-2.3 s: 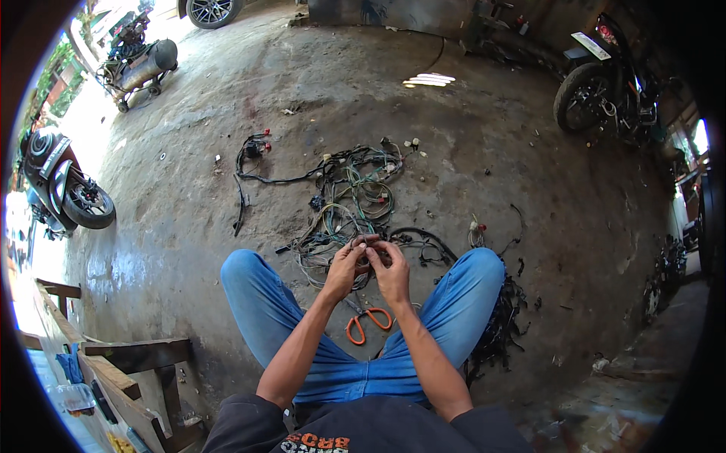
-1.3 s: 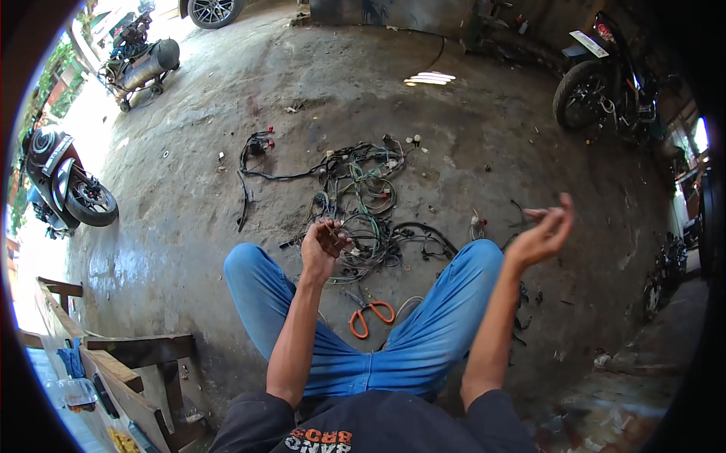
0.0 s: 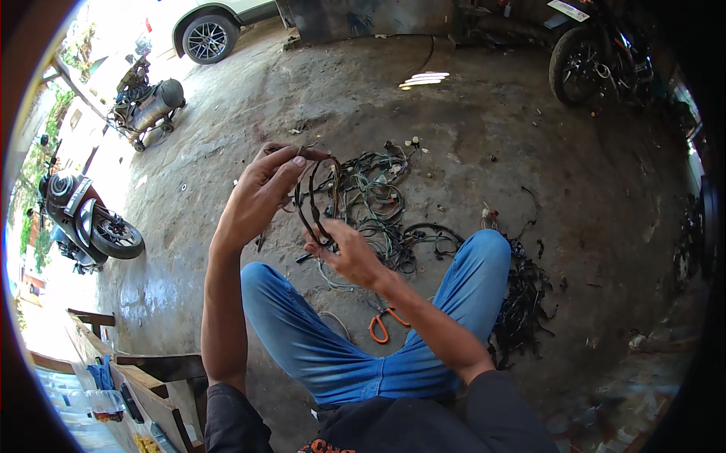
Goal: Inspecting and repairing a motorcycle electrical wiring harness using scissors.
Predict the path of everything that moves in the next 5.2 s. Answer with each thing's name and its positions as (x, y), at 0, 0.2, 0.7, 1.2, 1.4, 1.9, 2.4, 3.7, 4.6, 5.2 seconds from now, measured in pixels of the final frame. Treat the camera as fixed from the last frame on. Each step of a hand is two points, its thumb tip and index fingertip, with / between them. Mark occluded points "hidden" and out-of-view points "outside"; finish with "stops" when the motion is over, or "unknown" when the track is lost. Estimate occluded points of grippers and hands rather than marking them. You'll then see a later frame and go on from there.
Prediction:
orange-handled scissors: (385, 318) (385, 318) (385, 318) (385, 318) (385, 318) (385, 318) (400, 315) (392, 312) stops
left hand: (298, 162)/(312, 163) (274, 167)/(281, 176) (342, 232)/(348, 226) (345, 241)/(354, 233) (349, 246)/(350, 237) (349, 249)/(347, 239) (317, 248)/(314, 229) (365, 272)/(361, 245) (367, 273)/(366, 250) (375, 277)/(376, 258)
right hand: (313, 244)/(318, 224) (348, 230)/(347, 233) (365, 236)/(358, 223) (377, 237)/(370, 223) (369, 253)/(368, 236) (386, 282)/(393, 272) (384, 315)/(385, 294) (396, 303)/(380, 315) (392, 312)/(375, 319) (382, 309)/(379, 312)

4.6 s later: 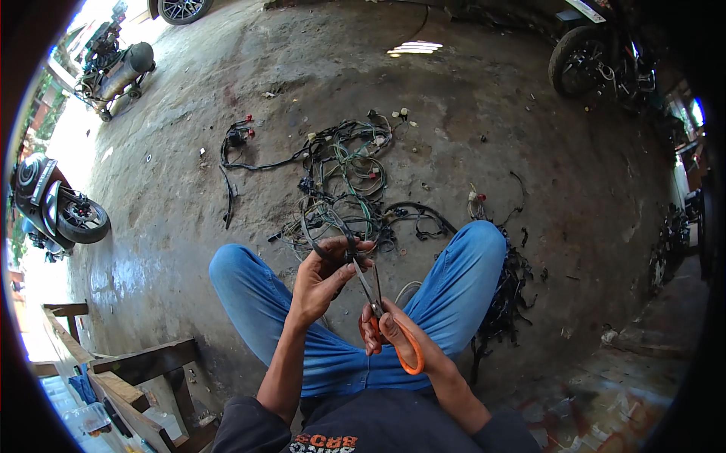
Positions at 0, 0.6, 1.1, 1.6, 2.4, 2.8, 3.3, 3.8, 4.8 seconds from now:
orange-handled scissors: (382, 317) (378, 314) (385, 313) (394, 315) (388, 315) (388, 317) (396, 324) (398, 328) (396, 321)
left hand: (354, 269)/(353, 241) (364, 274)/(365, 251) (371, 275)/(374, 253) (374, 282)/(376, 264) (369, 269)/(382, 251) (374, 254)/(381, 260) (375, 268)/(383, 268) (381, 265)/(380, 273) (381, 267)/(380, 272)
right hand: (385, 318)/(363, 320) (374, 313)/(367, 310) (384, 306)/(370, 312) (398, 306)/(380, 312) (395, 305)/(375, 317) (391, 311)/(378, 319) (395, 314)/(376, 318) (399, 309)/(381, 320) (398, 304)/(381, 316)

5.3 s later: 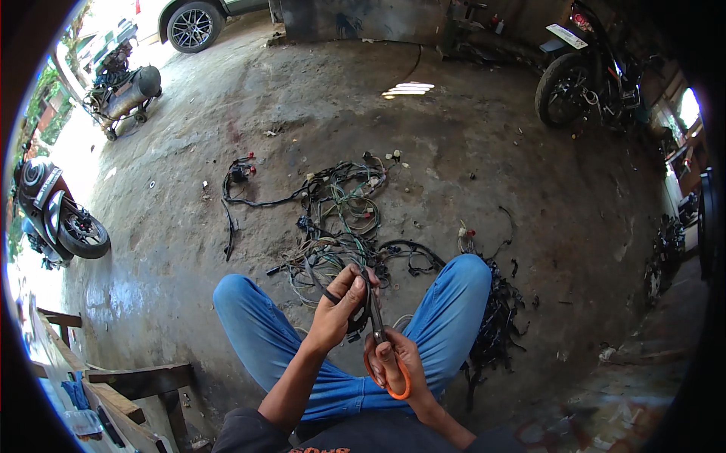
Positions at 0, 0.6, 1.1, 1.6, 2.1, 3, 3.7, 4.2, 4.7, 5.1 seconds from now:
orange-handled scissors: (381, 342) (387, 341) (399, 337) (400, 337) (402, 336) (394, 345) (391, 350) (394, 343) (402, 337) (412, 339)
left hand: (358, 280)/(370, 279) (370, 285)/(376, 288) (386, 286)/(383, 295) (388, 294)/(383, 302) (385, 294)/(379, 301) (381, 286)/(383, 288) (380, 285)/(386, 255) (383, 288)/(397, 268) (388, 290)/(399, 286) (377, 300)/(391, 294)
right hand: (384, 345)/(369, 353) (380, 348)/(374, 345) (398, 338)/(387, 341) (408, 327)/(389, 341) (406, 329)/(389, 343) (407, 338)/(377, 352) (419, 335)/(370, 361) (415, 335)/(375, 349) (410, 324)/(392, 346) (428, 322)/(396, 349)

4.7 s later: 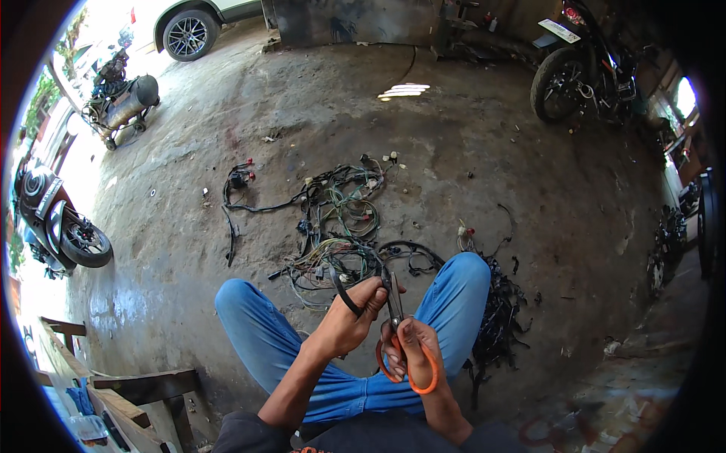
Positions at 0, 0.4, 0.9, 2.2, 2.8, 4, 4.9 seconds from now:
left hand: (385, 289)/(397, 285) (375, 300)/(389, 293) (371, 311)/(383, 298) (373, 286)/(374, 286) (378, 279)/(378, 283) (385, 300)/(375, 303) (389, 311)/(382, 306)
right hand: (407, 322)/(391, 344) (425, 320)/(395, 348) (407, 335)/(393, 354) (404, 346)/(387, 360) (393, 337)/(391, 354) (416, 310)/(383, 337) (417, 317)/(384, 337)

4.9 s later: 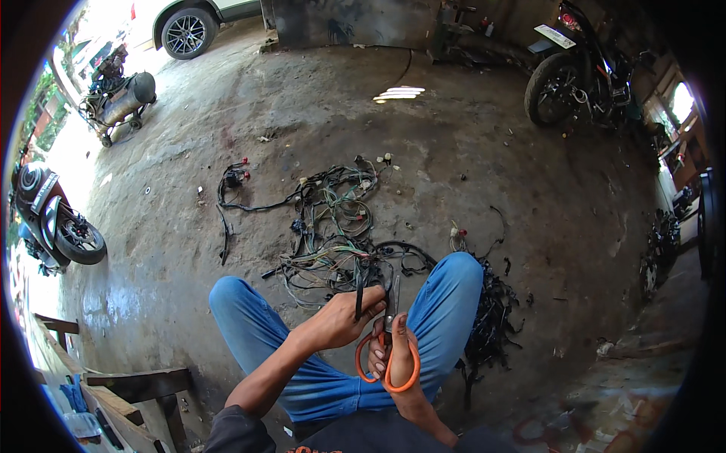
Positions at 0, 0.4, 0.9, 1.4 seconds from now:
left hand: (382, 308)/(375, 304) (380, 307)/(373, 306) (305, 260)/(301, 240) (354, 289)/(354, 270)
right hand: (410, 315)/(378, 334) (417, 313)/(385, 339) (415, 330)/(390, 354) (389, 330)/(376, 349)

